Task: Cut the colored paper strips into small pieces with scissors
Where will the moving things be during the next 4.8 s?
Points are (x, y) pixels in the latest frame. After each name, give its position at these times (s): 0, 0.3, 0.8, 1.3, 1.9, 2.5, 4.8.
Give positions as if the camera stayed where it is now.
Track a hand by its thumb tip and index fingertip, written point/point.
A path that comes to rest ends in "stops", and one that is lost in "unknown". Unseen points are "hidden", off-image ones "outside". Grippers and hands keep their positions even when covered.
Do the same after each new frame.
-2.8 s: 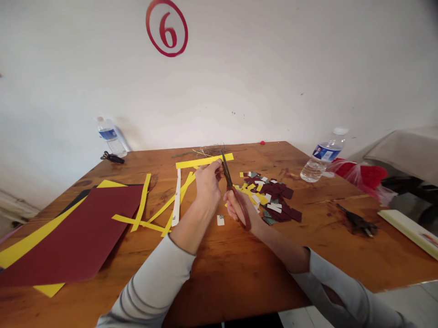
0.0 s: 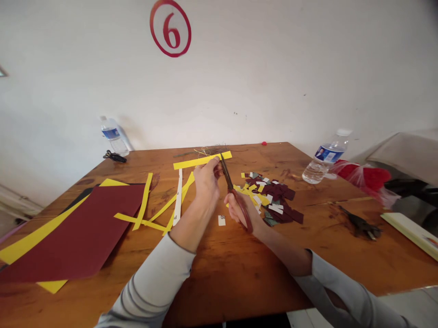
right hand: (222, 191)/(229, 204) (221, 193)/(230, 204) (222, 192)/(230, 203) (226, 190)/(226, 203) (225, 191)/(230, 203) (226, 189)/(227, 202) (231, 187)/(231, 201)

